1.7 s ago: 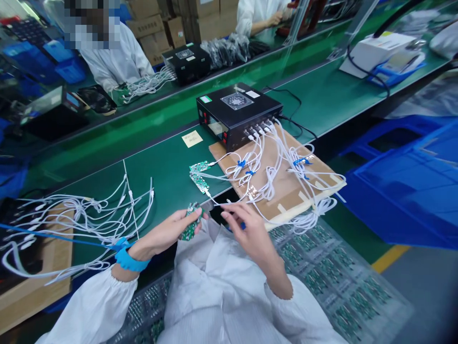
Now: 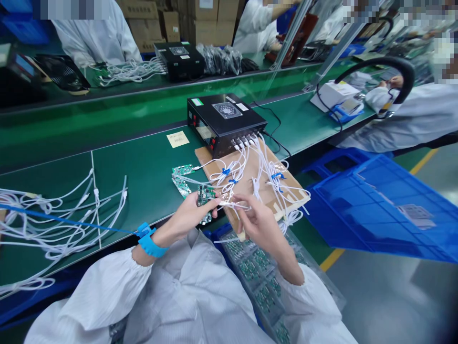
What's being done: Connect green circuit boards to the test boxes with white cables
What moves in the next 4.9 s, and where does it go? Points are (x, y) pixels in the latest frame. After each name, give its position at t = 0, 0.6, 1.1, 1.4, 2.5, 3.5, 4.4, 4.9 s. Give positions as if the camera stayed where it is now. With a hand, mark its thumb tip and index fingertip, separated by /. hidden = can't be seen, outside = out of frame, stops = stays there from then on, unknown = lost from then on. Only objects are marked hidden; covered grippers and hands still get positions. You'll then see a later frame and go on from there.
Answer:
green circuit board: (205, 205) (204, 195) (199, 182) (199, 182) (203, 187) (203, 187) (200, 183) (199, 183)
green circuit board: (207, 193) (201, 181) (211, 184) (214, 184) (223, 187) (223, 188) (221, 183) (220, 183)
left hand: (224, 197)/(218, 207) (214, 181)/(212, 180) (221, 178)/(222, 175) (223, 177)/(223, 175) (226, 186)/(220, 196) (224, 186)/(221, 191) (223, 181)/(218, 188) (218, 180)/(214, 187)
right hand: (234, 208)/(230, 199) (232, 204)/(228, 208) (228, 206)/(223, 213) (228, 206)/(223, 214) (240, 200)/(233, 210) (238, 212)/(234, 198) (230, 203)/(226, 197) (232, 199)/(226, 194)

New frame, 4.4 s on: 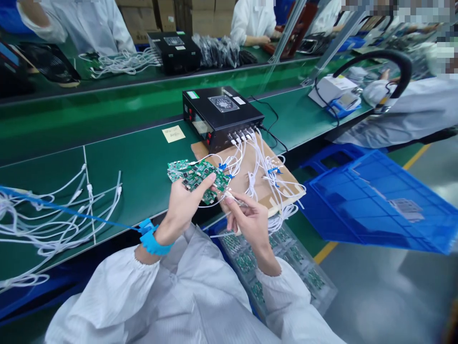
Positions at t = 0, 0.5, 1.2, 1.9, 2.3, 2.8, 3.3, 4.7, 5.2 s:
green circuit board: (195, 178) (195, 178) (190, 181) (191, 186) (191, 187) (192, 189) (195, 201) (210, 210) (209, 211)
green circuit board: (216, 178) (215, 178) (212, 182) (211, 185) (211, 185) (211, 187) (210, 199) (220, 193) (221, 196)
white cable: (231, 196) (231, 194) (225, 199) (224, 201) (223, 200) (227, 209) (224, 213) (230, 213) (230, 214)
left hand: (218, 176)/(213, 183) (213, 175)/(209, 182) (211, 180)/(204, 192) (212, 183)/(205, 196) (214, 184)/(206, 200) (213, 185)/(208, 197) (215, 198)/(214, 192) (220, 184)/(221, 194) (221, 185)/(224, 196)
right hand: (225, 198)/(222, 192) (228, 194)/(222, 189) (223, 200)/(218, 198) (223, 201)/(216, 200) (223, 200)/(218, 198) (228, 229)/(222, 225) (225, 213)/(225, 220) (225, 188)/(222, 184) (226, 189)/(223, 188)

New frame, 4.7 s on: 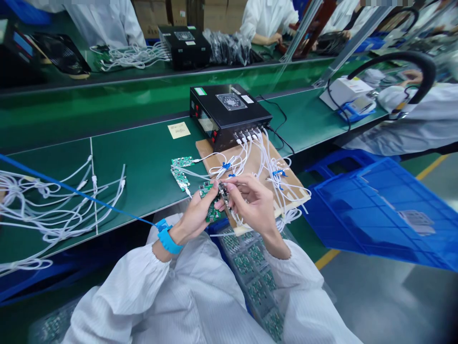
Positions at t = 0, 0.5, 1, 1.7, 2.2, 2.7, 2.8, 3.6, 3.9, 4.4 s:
green circuit board: (211, 208) (211, 209) (208, 208) (180, 216) (189, 231) (213, 233) (214, 228) (210, 204) (212, 188) (210, 187)
green circuit board: (223, 192) (223, 195) (220, 196) (199, 193) (212, 188) stops
green circuit board: hidden hidden hidden hidden (195, 232) (218, 234) (219, 229) (222, 204) (226, 191) (228, 188)
white cable: hidden hidden hidden hidden (249, 191) (244, 228) (244, 227) (268, 208) (243, 212) (244, 209)
left hand: (224, 182)/(224, 192) (224, 184)/(226, 195) (227, 186)/(221, 196) (184, 200)/(187, 197) (202, 224)/(199, 214) (226, 229)/(223, 219) (226, 222)/(222, 213) (226, 204)/(218, 193) (229, 184)/(218, 179) (228, 181)/(215, 179)
right hand: (228, 187)/(225, 183) (229, 188)/(226, 187) (225, 190)/(218, 186) (202, 188)/(197, 187) (248, 196)/(241, 190) (247, 235)/(241, 224) (253, 236)/(241, 228) (273, 212)/(265, 205) (246, 215)/(241, 213) (244, 212)/(239, 211)

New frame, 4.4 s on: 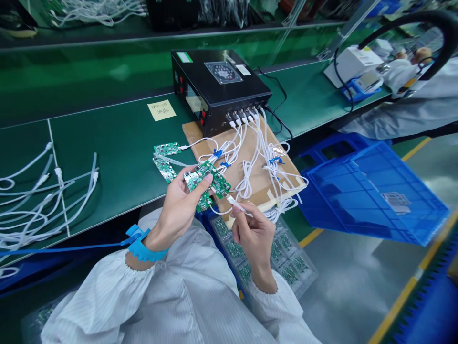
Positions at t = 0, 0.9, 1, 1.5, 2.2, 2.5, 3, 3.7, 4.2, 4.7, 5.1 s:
green circuit board: (196, 181) (198, 183) (200, 183) (212, 189) (223, 196) (225, 197) (231, 195) (226, 178) (234, 159) (262, 161) (270, 155)
green circuit board: (217, 182) (219, 182) (221, 183) (235, 187) (243, 183) (245, 184) (246, 184) (249, 182) (248, 186) stops
white cable: (235, 204) (231, 202) (233, 204) (250, 182) (250, 176) (250, 176) (250, 173) (238, 207) stops
left hand: (216, 174)/(202, 170) (219, 178)/(207, 173) (224, 179)/(210, 173) (236, 185)/(230, 180) (243, 189)/(244, 183) (243, 190)/(246, 184) (245, 188)/(251, 183) (242, 181)/(236, 171) (259, 161)/(247, 157) (269, 168)/(266, 164) (278, 161)/(277, 159)
right hand: (236, 208)/(231, 205) (231, 208)/(225, 207) (233, 209)/(229, 199) (258, 188)/(255, 176) (252, 186)/(250, 180) (253, 185)/(250, 181) (254, 181)/(250, 178) (252, 175)/(249, 164) (292, 180)/(288, 177) (294, 176)/(291, 178) (296, 173)/(291, 174)

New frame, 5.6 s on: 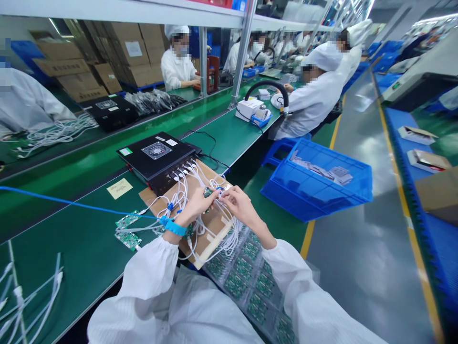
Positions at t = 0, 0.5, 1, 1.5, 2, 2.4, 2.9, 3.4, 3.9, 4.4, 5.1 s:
green circuit board: (209, 194) (203, 192) (206, 188) (207, 186) (205, 185) (205, 188) (204, 188) (203, 189) (203, 188) (204, 188) (207, 190)
left hand: (225, 192)/(220, 198) (203, 177)/(204, 178) (203, 175)/(203, 176) (211, 182)/(204, 178) (208, 180)/(202, 178) (209, 183)/(202, 179) (210, 185)/(204, 183) (208, 186)/(203, 184) (208, 185)/(205, 181) (203, 182)/(205, 183) (207, 186)/(206, 183)
right hand: (220, 198)/(220, 199) (217, 202)/(218, 202) (217, 201)/(218, 201) (220, 198)/(219, 200) (219, 199)/(217, 199) (217, 201)/(215, 202) (218, 200)/(215, 202) (220, 195)/(220, 197) (221, 178)/(217, 183) (211, 183)/(207, 178) (209, 184)/(208, 184)

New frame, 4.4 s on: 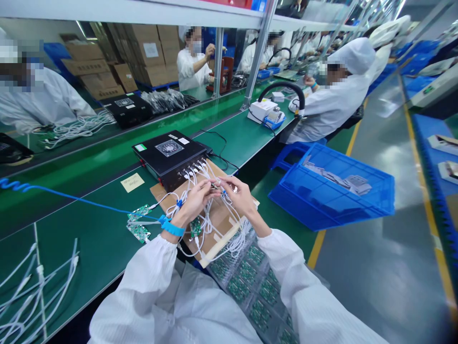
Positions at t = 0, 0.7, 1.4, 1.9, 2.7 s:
left hand: (214, 181)/(216, 182) (217, 185)/(217, 183) (218, 186)/(216, 182) (217, 185)/(215, 182) (172, 183)/(168, 179)
right hand: (221, 182)/(217, 177) (220, 183)/(218, 184) (219, 182)/(217, 183) (218, 182)/(216, 182) (208, 183)/(208, 184)

